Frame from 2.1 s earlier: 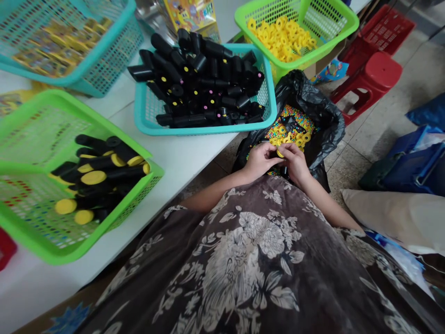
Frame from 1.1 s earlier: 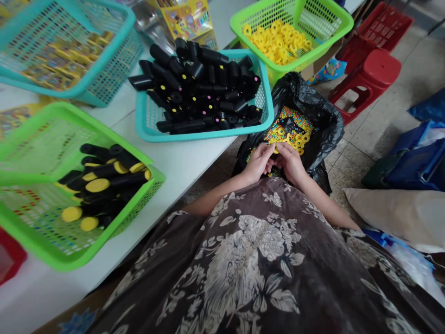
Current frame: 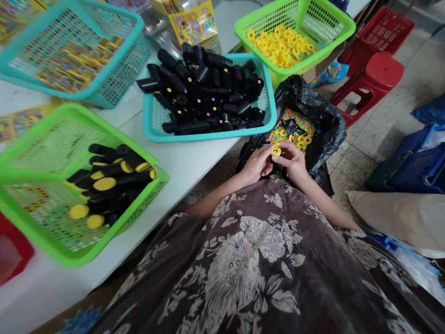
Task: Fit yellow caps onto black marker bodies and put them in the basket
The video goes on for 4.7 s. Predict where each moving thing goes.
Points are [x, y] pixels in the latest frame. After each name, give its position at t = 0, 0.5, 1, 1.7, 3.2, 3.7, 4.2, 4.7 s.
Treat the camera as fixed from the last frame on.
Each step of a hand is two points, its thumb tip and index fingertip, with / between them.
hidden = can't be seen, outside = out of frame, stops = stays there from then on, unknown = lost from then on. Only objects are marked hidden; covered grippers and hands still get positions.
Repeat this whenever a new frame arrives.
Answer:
black marker body: [272, 161] [267, 166] [108, 165] hidden hidden hidden hidden hidden
yellow round cap: [276, 151] [271, 152] [118, 154] hidden hidden hidden hidden hidden
black marker body: hidden hidden [277, 164] [269, 160] [263, 165] [271, 164] [268, 163] [266, 162]
yellow round cap: hidden hidden hidden hidden [292, 155] [282, 161] [275, 165] [273, 164]
left hand: [277, 143]/[275, 154] [276, 145]/[271, 159] [122, 158]/[107, 163] unknown
right hand: [271, 157]/[273, 148] [267, 161]/[267, 159] [279, 169]/[278, 164] [266, 165]/[266, 159] [285, 149]/[288, 152] [280, 156]/[278, 156] [271, 159]/[274, 160] [271, 159]/[274, 160]

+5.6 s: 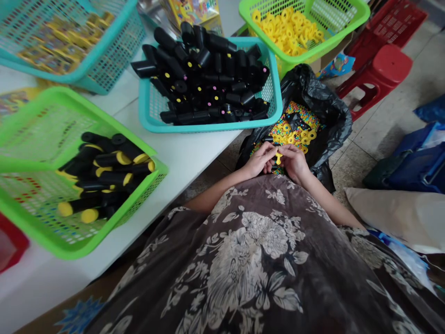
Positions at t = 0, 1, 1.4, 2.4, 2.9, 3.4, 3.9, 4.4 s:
black marker body: [273, 161] [273, 157] [276, 157] [79, 178] [91, 181] hidden hidden hidden
yellow round cap: [278, 154] [276, 145] [279, 148] [66, 179] [88, 166] stops
black marker body: hidden hidden hidden [275, 160] [278, 161] [270, 156] [271, 149] [264, 154]
left hand: [280, 147]/[274, 154] [277, 138]/[270, 148] [282, 143]/[273, 152] [96, 161]/[80, 174] [103, 161]/[110, 176] [261, 162]/[258, 159] [276, 155]/[269, 153] [273, 157]/[264, 155]
right hand: [278, 149]/[282, 151] [281, 148]/[280, 146] [278, 149]/[280, 149] [272, 165]/[271, 159] [278, 164]/[275, 160] [267, 161]/[272, 153] [278, 154]/[275, 146] [286, 143]/[287, 139]

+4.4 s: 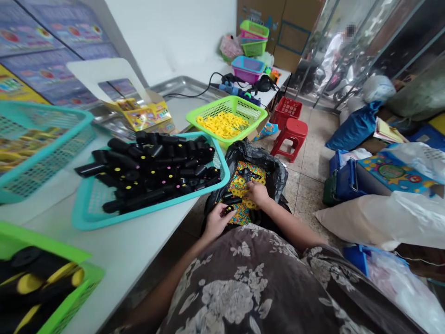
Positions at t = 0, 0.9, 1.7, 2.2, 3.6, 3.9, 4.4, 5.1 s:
black marker body: [228, 211] [234, 207] [239, 210] [233, 210] hidden hidden hidden hidden
yellow round cap: [249, 188] [240, 204] [241, 203] [235, 202] hidden hidden hidden hidden
black marker body: hidden hidden hidden hidden hidden [251, 214] [242, 217] [236, 211]
left hand: [236, 210]/[228, 211] [247, 208]/[238, 207] [239, 198]/[236, 208] [235, 197]/[232, 207] [45, 288]/[14, 272] [7, 295]/outside [165, 259]/[168, 251] [234, 218]/[238, 207]
right hand: [247, 194]/[246, 190] [235, 203]/[242, 201] [236, 199]/[242, 200] [238, 201]/[237, 203] [254, 209]/[256, 205] [256, 218]/[255, 211] [240, 218]/[242, 212] [237, 217]/[236, 209]

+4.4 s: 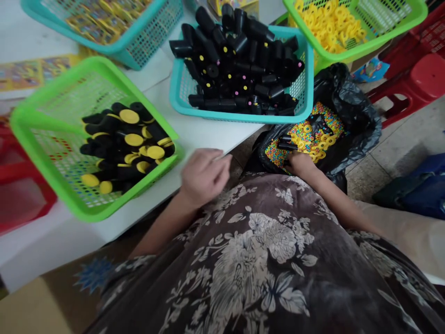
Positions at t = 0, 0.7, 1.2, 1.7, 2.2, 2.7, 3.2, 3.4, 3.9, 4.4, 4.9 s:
black marker body: [287, 164] [287, 156] [285, 156] [282, 157] [287, 156] [289, 154] [292, 148] [298, 149] [295, 153] [295, 154] [290, 155]
yellow round cap: hidden hidden hidden [304, 140] [301, 153] [298, 151] [302, 146] [305, 146] [299, 147] [299, 148] [294, 147]
left hand: [225, 163]/[228, 158] [282, 162]/[291, 153] [285, 161]/[287, 156] [287, 162]/[285, 156] [290, 165]/[284, 160] [301, 161]/[294, 156] [307, 154]/[296, 149] [303, 144]/[296, 149] [304, 142]/[292, 150] [304, 145]/[292, 152] [300, 140]/[290, 150]
right hand: [286, 165]/[288, 160] [285, 162]/[288, 154] [294, 141]/[295, 135] [302, 138]/[302, 139] [300, 149]/[299, 153] [298, 152]/[297, 157] [305, 143]/[306, 149] [305, 143]/[307, 147] [302, 144]/[302, 148] [300, 146]/[300, 151] [305, 150]/[298, 151]

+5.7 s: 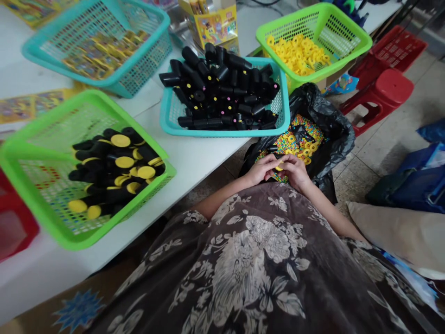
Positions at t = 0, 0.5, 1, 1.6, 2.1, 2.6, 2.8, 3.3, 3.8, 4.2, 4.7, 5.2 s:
yellow round cap: [280, 165] [210, 154] [118, 140] stops
black marker body: hidden hidden [282, 171] [273, 163] [270, 161] stops
yellow round cap: hidden hidden hidden hidden [290, 141] [279, 158] [277, 161] [280, 160] [279, 159] [279, 159] [276, 159] [274, 158]
right hand: [276, 165]/[280, 163] [273, 152]/[273, 148] [280, 175]/[281, 171] [274, 168]/[276, 162] [288, 146]/[286, 140] [279, 149]/[278, 155] [274, 156]/[276, 160] [276, 151]/[279, 160] [276, 152]/[278, 160] [275, 154]/[276, 160] [273, 150]/[274, 160] [270, 153]/[274, 158]

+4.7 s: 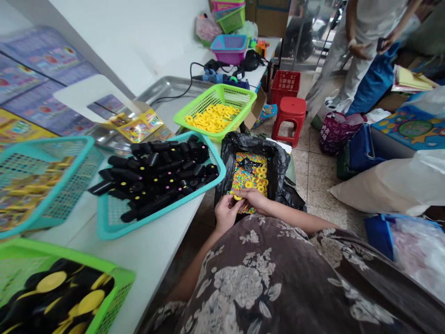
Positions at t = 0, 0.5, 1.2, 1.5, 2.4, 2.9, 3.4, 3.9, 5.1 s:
yellow round cap: [238, 197] [235, 197] [234, 197] [233, 196] [228, 198] [227, 199] stops
right hand: [230, 192]/[236, 199] [230, 195]/[235, 198] [232, 195]/[234, 197] [234, 197]/[235, 196] [230, 193]/[233, 198] [228, 199]/[232, 199] stops

